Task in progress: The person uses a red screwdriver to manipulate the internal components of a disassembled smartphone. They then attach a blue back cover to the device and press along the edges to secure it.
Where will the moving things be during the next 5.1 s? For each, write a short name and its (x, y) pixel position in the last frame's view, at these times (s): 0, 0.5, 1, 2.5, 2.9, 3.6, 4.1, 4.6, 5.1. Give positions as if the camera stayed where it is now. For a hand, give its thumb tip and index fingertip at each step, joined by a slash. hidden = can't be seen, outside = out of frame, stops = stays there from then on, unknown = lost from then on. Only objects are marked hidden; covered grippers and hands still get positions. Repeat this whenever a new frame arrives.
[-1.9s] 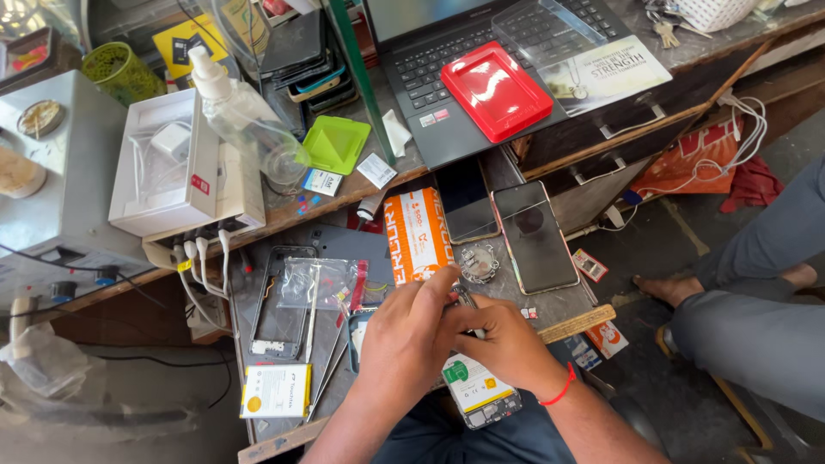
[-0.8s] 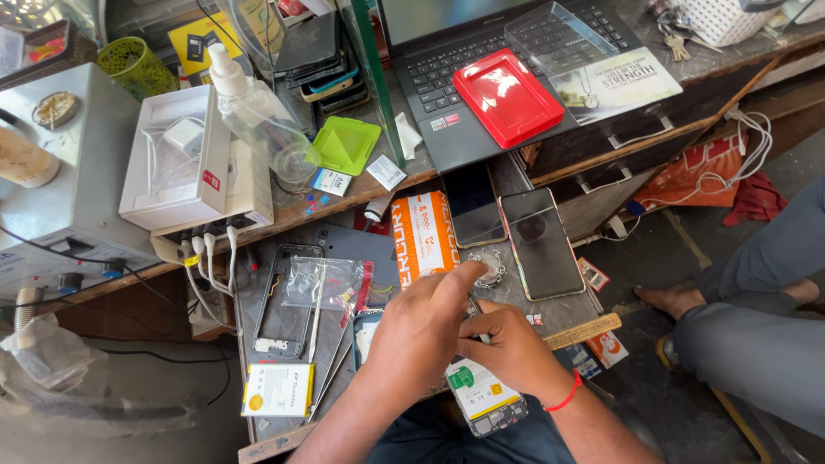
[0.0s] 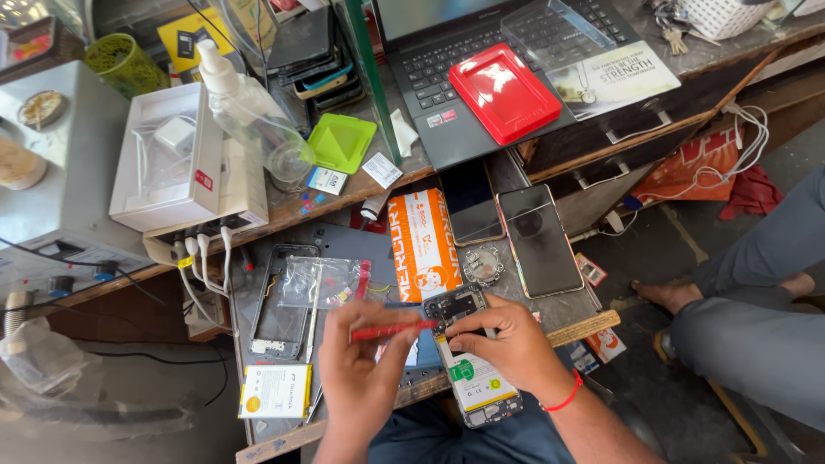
disassembled smartphone: (472, 357) (470, 356) (473, 356) (472, 352) (472, 354) (471, 356) (465, 360) (485, 318) (481, 346)
red screwdriver: (391, 330) (398, 350) (400, 345) (473, 327) hidden hidden hidden hidden (376, 324)
left hand: (411, 333)/(378, 307) (413, 353)/(385, 331) (413, 349)/(381, 333) (476, 336)/(465, 321) (466, 334)/(488, 289) (465, 334)/(483, 291) (454, 334)/(476, 291) (451, 310)/(451, 285) (393, 329)/(355, 294)
right hand: (452, 345)/(450, 332) (455, 345)/(448, 331) (459, 343)/(454, 329) (458, 340)/(468, 257) (454, 338)/(471, 260) (452, 342)/(457, 270) (447, 341)/(451, 272) (469, 344)/(463, 267) (475, 330)/(473, 279)

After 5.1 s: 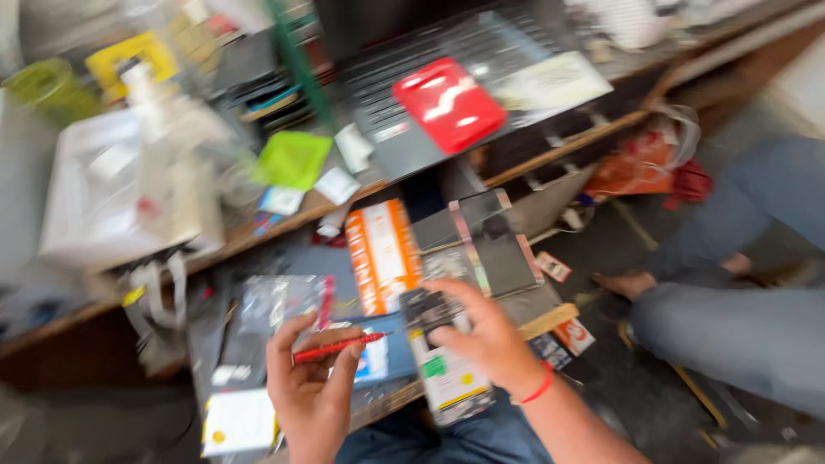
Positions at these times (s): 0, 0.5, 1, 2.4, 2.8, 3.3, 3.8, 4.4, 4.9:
disassembled smartphone: (446, 356) (465, 340) (448, 316) stops
red screwdriver: (338, 347) (328, 387) (402, 416) (461, 400) (458, 397) (461, 397) (463, 398) (463, 396) (458, 403)
left hand: (356, 349)/(314, 318) (337, 379)/(304, 357) (399, 419)/(381, 410) (480, 452)/(492, 442) (478, 450)/(491, 438) (480, 453)/(492, 442) (479, 450)/(493, 442) (480, 450)/(494, 441) (462, 459)/(455, 440)
right hand: (440, 340)/(433, 290) (471, 314)/(458, 289) (463, 306)/(452, 270) (466, 304)/(456, 269) stops

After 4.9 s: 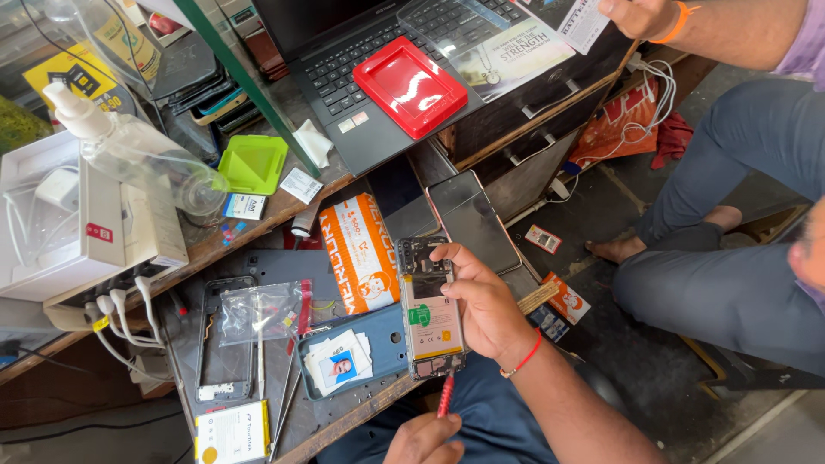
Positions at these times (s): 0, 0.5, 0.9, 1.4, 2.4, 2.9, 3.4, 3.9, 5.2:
disassembled smartphone: (431, 307) (454, 312) (467, 310) (460, 313) (422, 346) (427, 344) (429, 346) (431, 349) (432, 354)
red screwdriver: (446, 394) (295, 400) (270, 415) (273, 408) (349, 373) (360, 381) (360, 372) (344, 378) hidden
left hand: (454, 451)/(445, 431) (284, 409)/(260, 411) (283, 410)/(248, 409) (284, 406)/(259, 406) (355, 375)/(326, 368) (369, 384)/(338, 380) (367, 366)/(335, 365) (358, 372)/(340, 363) (364, 328)/(346, 289)
right hand: (446, 291)/(434, 256) (456, 291)/(444, 265) (470, 288)/(458, 260) (466, 293)/(455, 267) (412, 355)/(410, 342) (419, 349)/(415, 342) (420, 352)/(416, 341) (415, 351)/(404, 328) (415, 354)/(398, 311)

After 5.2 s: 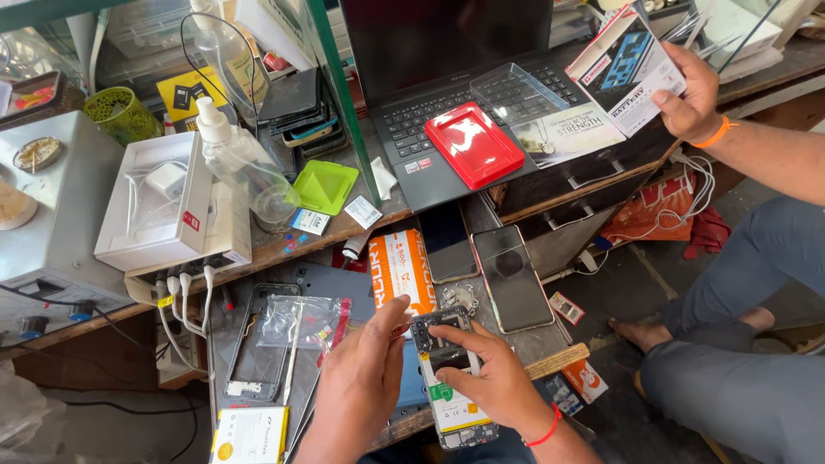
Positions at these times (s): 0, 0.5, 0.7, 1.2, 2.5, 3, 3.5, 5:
disassembled smartphone: (455, 378) (452, 377) (452, 377) (457, 374) (482, 367) (481, 366) (480, 366) (459, 370)
red screwdriver: hidden hidden hidden hidden (351, 399) (344, 382) (343, 396) (382, 367)
blue phone back cover: (410, 375) (410, 375) (410, 375) (410, 375) (410, 375) (391, 344) (392, 362) (392, 362)
left hand: (404, 336)/(399, 296) (402, 334)/(395, 299) (409, 337)/(404, 300) (412, 345)/(407, 308) (340, 409)/(345, 395) (340, 387)/(344, 373) (343, 397)/(340, 384) (392, 370)/(364, 352)
right hand: (439, 374)/(430, 330) (438, 374)/(427, 328) (439, 374)/(428, 329) (442, 372)/(431, 323) (489, 348)/(477, 307) (488, 345)/(476, 305) (487, 344)/(476, 305) (445, 376)/(443, 357)

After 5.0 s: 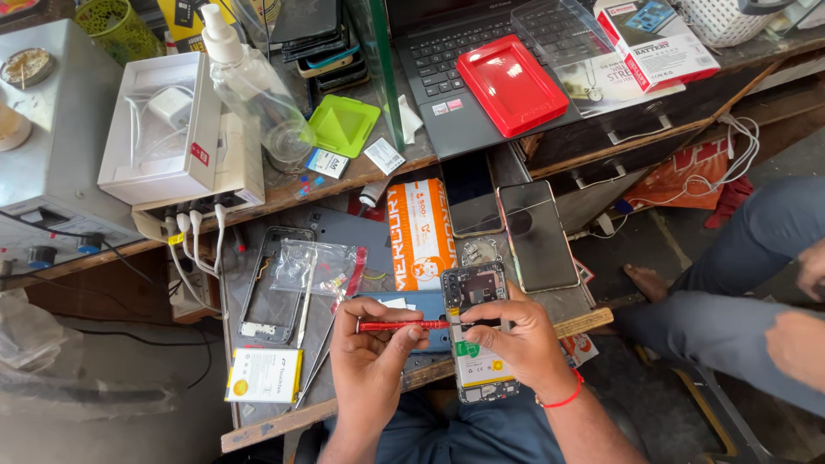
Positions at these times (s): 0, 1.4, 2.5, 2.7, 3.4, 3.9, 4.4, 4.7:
disassembled smartphone: (481, 333) (476, 338) (473, 342) (472, 341) (480, 336) (459, 293) (444, 283) (458, 287)
red screwdriver: (402, 325) (428, 321) hidden hidden (427, 292) hidden hidden hidden
left hand: (412, 328)/(384, 309) (445, 320)/(418, 315) (440, 314)/(435, 278) (436, 319)/(431, 280) (445, 301)/(435, 268) (465, 219)/(462, 186) (468, 231)/(464, 197) (477, 238)/(471, 203)
right hand: (466, 338)/(464, 318) (459, 339)/(454, 312) (457, 343)/(450, 311) (456, 343)/(450, 312) (460, 337)/(453, 303) (458, 331)/(449, 306) (451, 322)/(439, 304) (460, 324)/(448, 302)

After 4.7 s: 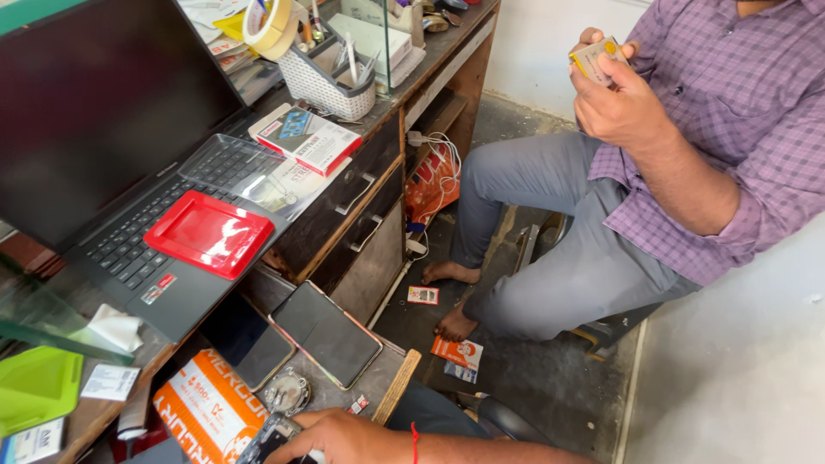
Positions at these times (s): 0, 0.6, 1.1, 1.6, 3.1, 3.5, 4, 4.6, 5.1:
disassembled smartphone: (273, 443) outside (317, 462) (331, 455) (323, 451) (328, 433) (332, 426) (327, 421) (338, 407)
left hand: (262, 387)/(229, 366) outside outside outside outside outside outside outside outside
right hand: outside (298, 448)/(275, 446) (308, 425)/(287, 370) (326, 385)/(292, 375) (314, 441)/(291, 371) (328, 427)/(307, 358) (336, 417)/(314, 352) (330, 413)/(310, 349) (342, 395)/(321, 344)

